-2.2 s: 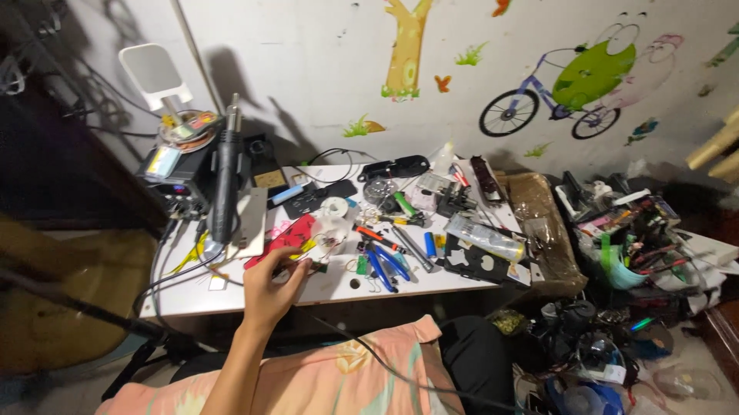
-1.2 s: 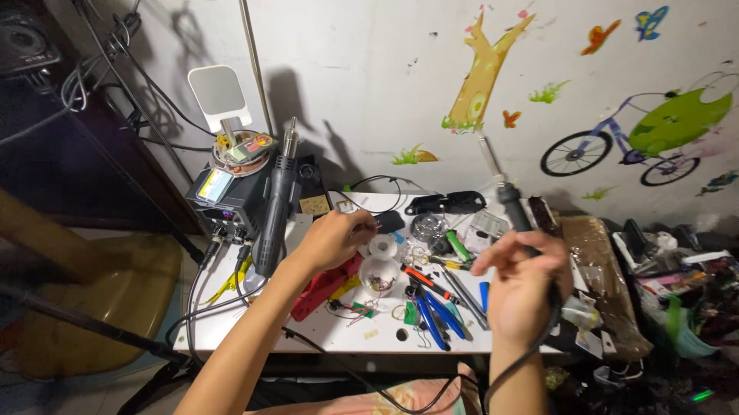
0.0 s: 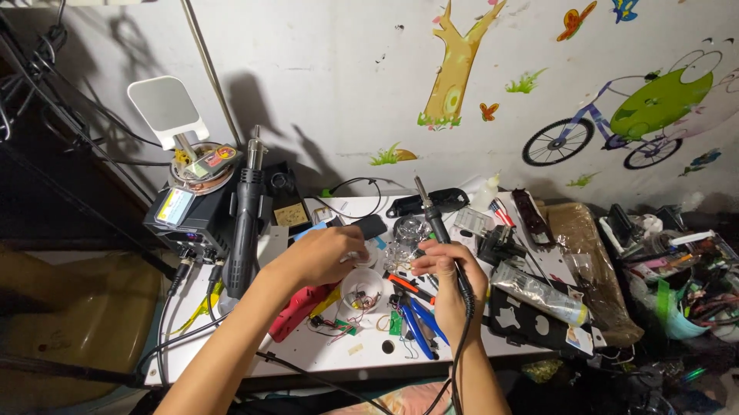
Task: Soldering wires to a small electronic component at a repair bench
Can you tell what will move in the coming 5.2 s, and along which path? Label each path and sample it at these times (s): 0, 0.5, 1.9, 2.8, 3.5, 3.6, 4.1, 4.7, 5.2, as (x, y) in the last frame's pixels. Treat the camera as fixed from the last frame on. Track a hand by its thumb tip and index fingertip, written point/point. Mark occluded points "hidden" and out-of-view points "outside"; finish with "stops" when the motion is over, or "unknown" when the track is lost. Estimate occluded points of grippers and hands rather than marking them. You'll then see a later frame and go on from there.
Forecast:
black-handled soldering iron: (439, 228) (437, 232) (401, 218) (385, 234) (371, 232) (371, 231) (372, 228) (376, 228) (384, 226)
white spool of solder wire: (367, 252) (363, 252) (369, 261) (366, 264) stops
left hand: (357, 261)/(364, 261) (354, 257)/(358, 253) (361, 243)/(360, 236) (350, 245)/(348, 251) (346, 231)/(346, 235) (347, 230)/(346, 233) (348, 235)/(344, 230) (350, 247)/(351, 246) (354, 253)/(354, 247)
right hand: (445, 254)/(426, 254) (448, 256)/(428, 258) (393, 250)/(390, 242) (370, 275)/(377, 261) (361, 275)/(368, 254) (361, 273)/(368, 253) (354, 255)/(363, 246) (358, 251)/(367, 244) (363, 244)/(375, 241)

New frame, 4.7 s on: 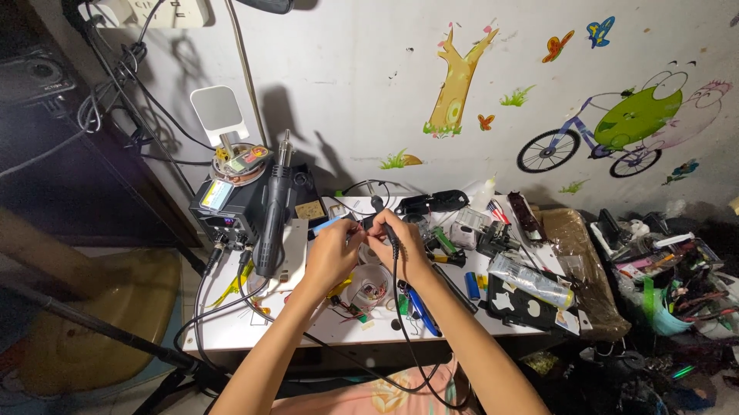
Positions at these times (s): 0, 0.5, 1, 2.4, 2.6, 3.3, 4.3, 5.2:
black-handled soldering iron: (383, 219) (390, 218) (394, 214) (403, 211) (401, 215) (386, 227) (400, 228) (393, 249)
left hand: (361, 235)/(362, 235) (364, 241)/(364, 236) (355, 240)/(355, 235) (344, 238)/(346, 240) (343, 228)/(347, 233) (314, 249)/(314, 250) (313, 282)/(328, 287) (319, 287)/(314, 291)
right hand: (367, 240)/(376, 233) (372, 234)/(383, 230) (380, 237)/(387, 232) (385, 227)/(391, 225) (384, 238)/(390, 234) (379, 258)/(384, 252) (403, 250)/(390, 242) (415, 271)/(406, 254)

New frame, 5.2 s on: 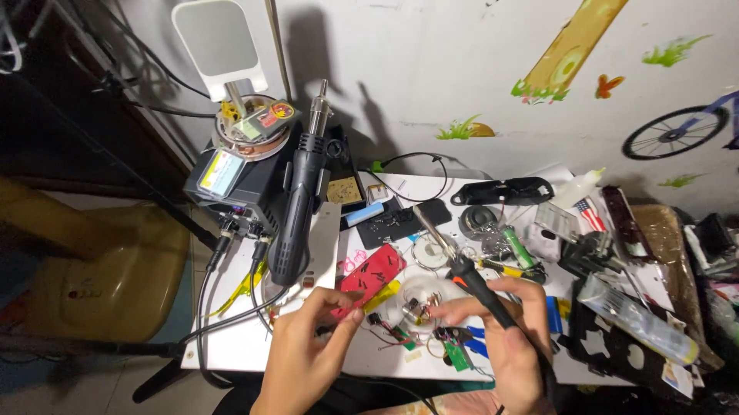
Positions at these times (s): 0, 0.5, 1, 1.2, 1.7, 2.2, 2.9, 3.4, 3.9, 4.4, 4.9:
black-handled soldering iron: (473, 282) (467, 308) (449, 330) (446, 330) (438, 331) (434, 330) (432, 328) (432, 328) (430, 330) stops
left hand: (358, 313)/(349, 316) (345, 321)/(337, 327) (335, 316)/(337, 311) (334, 320)/(332, 311) (338, 318)/(338, 303) (341, 308)/(339, 302) stops
right hand: (512, 329)/(490, 289) (500, 335)/(486, 319) (473, 334)/(471, 330) (469, 334)/(467, 332) (457, 330)/(455, 332) (455, 329)/(452, 331) (452, 328)/(450, 330) (452, 329)/(449, 331) (447, 329)/(445, 333) (447, 336)/(445, 333) (443, 339)/(441, 335)

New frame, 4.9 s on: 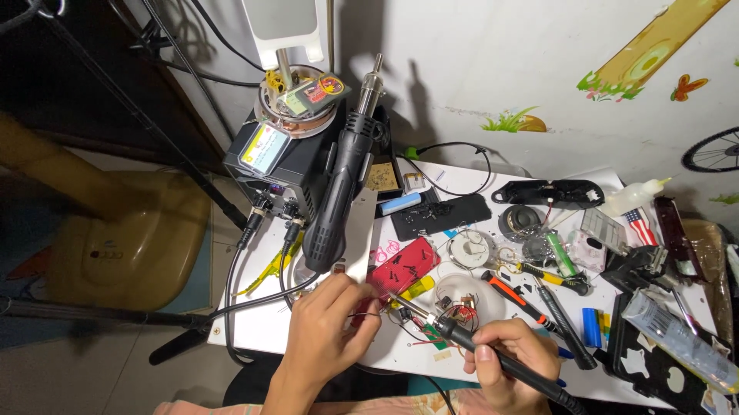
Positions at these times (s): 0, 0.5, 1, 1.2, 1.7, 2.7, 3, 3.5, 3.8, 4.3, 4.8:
black-handled soldering iron: (462, 337) (459, 335) (475, 332) (478, 334) (482, 325) (471, 328) (464, 334) (461, 335) (462, 337) (459, 337) (456, 336)
small silver component with thin wires: (351, 323) (350, 320) (338, 314) (334, 310) hidden hidden hidden hidden hidden hidden hidden
left hand: (375, 304)/(373, 299) (374, 303)/(371, 298) (357, 310)/(359, 297) (346, 302)/(353, 301) (352, 299)/(363, 316) (367, 293)/(365, 284) (370, 293)/(368, 280) (372, 290)/(367, 279) (370, 291)/(366, 280) (372, 291)/(368, 282) (376, 293)/(369, 282)
right hand: (480, 345)/(475, 339) (478, 344)/(474, 337) (494, 339)/(490, 332) (499, 339)/(494, 333) (505, 331)/(499, 327) (498, 336)/(489, 330) (487, 341)/(482, 340) (484, 340)/(481, 341) (490, 349)/(488, 345) (481, 346)/(479, 345) (478, 345)/(473, 343)

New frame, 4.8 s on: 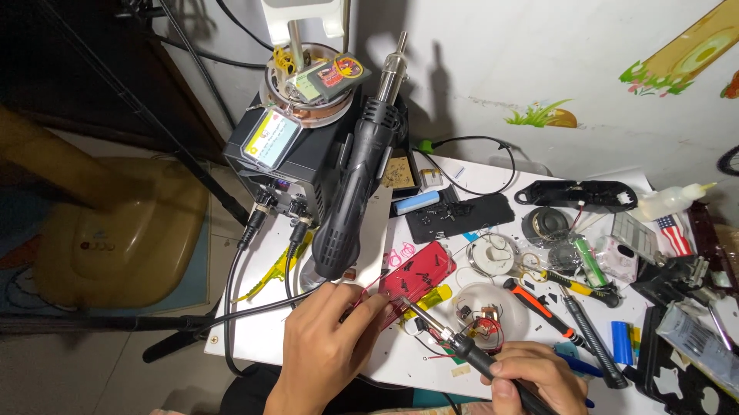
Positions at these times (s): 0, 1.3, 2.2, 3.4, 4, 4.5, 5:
black-handled soldering iron: (476, 359) (474, 359) (470, 359) (466, 356) (605, 358) (721, 401) (628, 360)
small silver component with thin wires: hidden hidden hidden hidden (357, 380) outside outside
left hand: (388, 309)/(380, 296) (385, 306)/(379, 298) (380, 304)/(377, 296) (380, 305)/(374, 296) (397, 351)/(392, 342) outside (431, 388)/(415, 409)
right hand: (503, 372)/(495, 368) (498, 372)/(493, 362) (491, 376)/(485, 365) (486, 375)/(480, 364) (641, 381)/(627, 361) outside (574, 402)/(626, 399)

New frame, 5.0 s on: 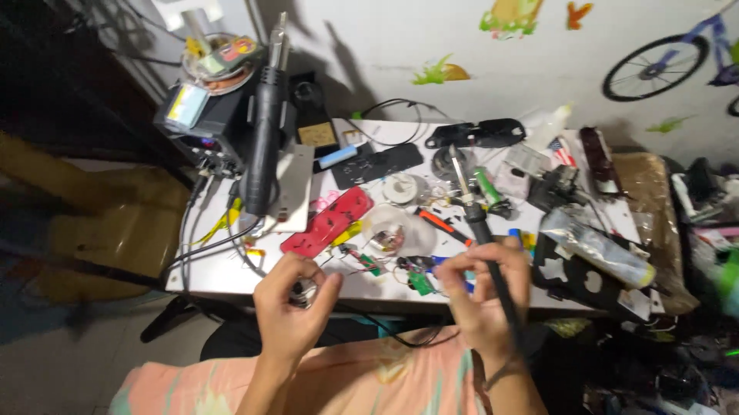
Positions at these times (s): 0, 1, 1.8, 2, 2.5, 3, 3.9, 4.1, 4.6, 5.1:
black-handled soldering iron: (479, 228) (418, 246) (399, 282) (441, 263) (414, 253) (414, 273) (430, 285) (423, 297) (437, 303) (413, 290)
small silver component with thin wires: (303, 293) (298, 302) (321, 309) (313, 315) (309, 316) (295, 312) (252, 317) (254, 317) (274, 320) (270, 316)
left hand: (332, 270)/(322, 288) (341, 285)/(317, 298) (353, 292)/(327, 314) (349, 297)/(324, 319) (341, 301)/(316, 323) (330, 298)/(302, 320) (293, 297)/(265, 323) (283, 299)/(271, 314) (309, 307)/(297, 314) (288, 303)/(290, 313)
right hand: (447, 270)/(479, 256) (377, 279)/(398, 263) (379, 295)/(396, 302) (409, 281)/(429, 288) (374, 287)/(398, 267) (381, 293)/(402, 288) (392, 311)/(419, 308) (393, 322)/(417, 325) (445, 344)/(452, 333) (386, 330)/(406, 324)

